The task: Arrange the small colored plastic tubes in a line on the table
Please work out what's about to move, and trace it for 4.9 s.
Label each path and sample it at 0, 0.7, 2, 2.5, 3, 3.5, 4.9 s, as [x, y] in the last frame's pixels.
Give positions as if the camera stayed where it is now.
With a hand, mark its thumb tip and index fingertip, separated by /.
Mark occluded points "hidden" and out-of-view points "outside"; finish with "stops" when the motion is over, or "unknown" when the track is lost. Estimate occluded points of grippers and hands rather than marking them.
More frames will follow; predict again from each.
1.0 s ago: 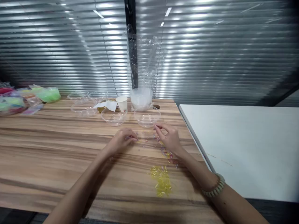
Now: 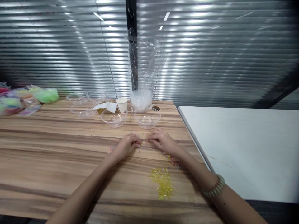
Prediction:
left hand: [138, 144]/[142, 146] [155, 179]/[155, 176] [148, 146]/[148, 146] [145, 143]/[145, 144] [150, 146]/[151, 143] [146, 143]/[145, 144] [143, 142]/[147, 134]

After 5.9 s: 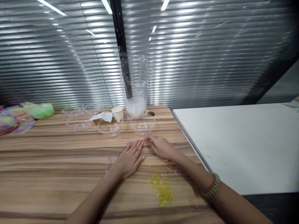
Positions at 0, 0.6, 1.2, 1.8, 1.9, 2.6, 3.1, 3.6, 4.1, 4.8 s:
left hand: [145, 158]/[145, 144] [141, 153]/[140, 144] [142, 148]/[144, 141] [148, 156]/[148, 145] [150, 159]/[149, 145] [151, 171]/[150, 157] [161, 206]/[158, 176] [171, 201]/[158, 166] [168, 194]/[159, 168] [176, 203]/[167, 170]
right hand: [152, 144]/[146, 140] [152, 145]/[146, 143] [149, 147]/[145, 148] [150, 146]/[145, 147] [151, 145]/[147, 146] [151, 144]/[145, 147] [150, 147]/[143, 147] [152, 142]/[145, 143] [150, 145]/[144, 146] [149, 145]/[144, 146]

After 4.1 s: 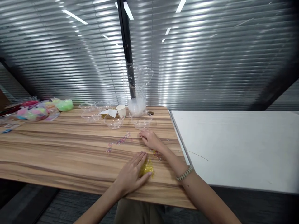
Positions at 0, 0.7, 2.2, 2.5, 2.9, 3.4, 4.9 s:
pile of small yellow plastic tubes: [148, 169] [149, 171] [152, 172] [153, 170] hidden hidden [152, 169]
left hand: [150, 174]/[147, 155] [155, 180]/[153, 157] [153, 179]/[164, 173] [151, 180]/[163, 174] [158, 180]/[168, 179] [157, 178]/[167, 176] [147, 171]/[157, 168]

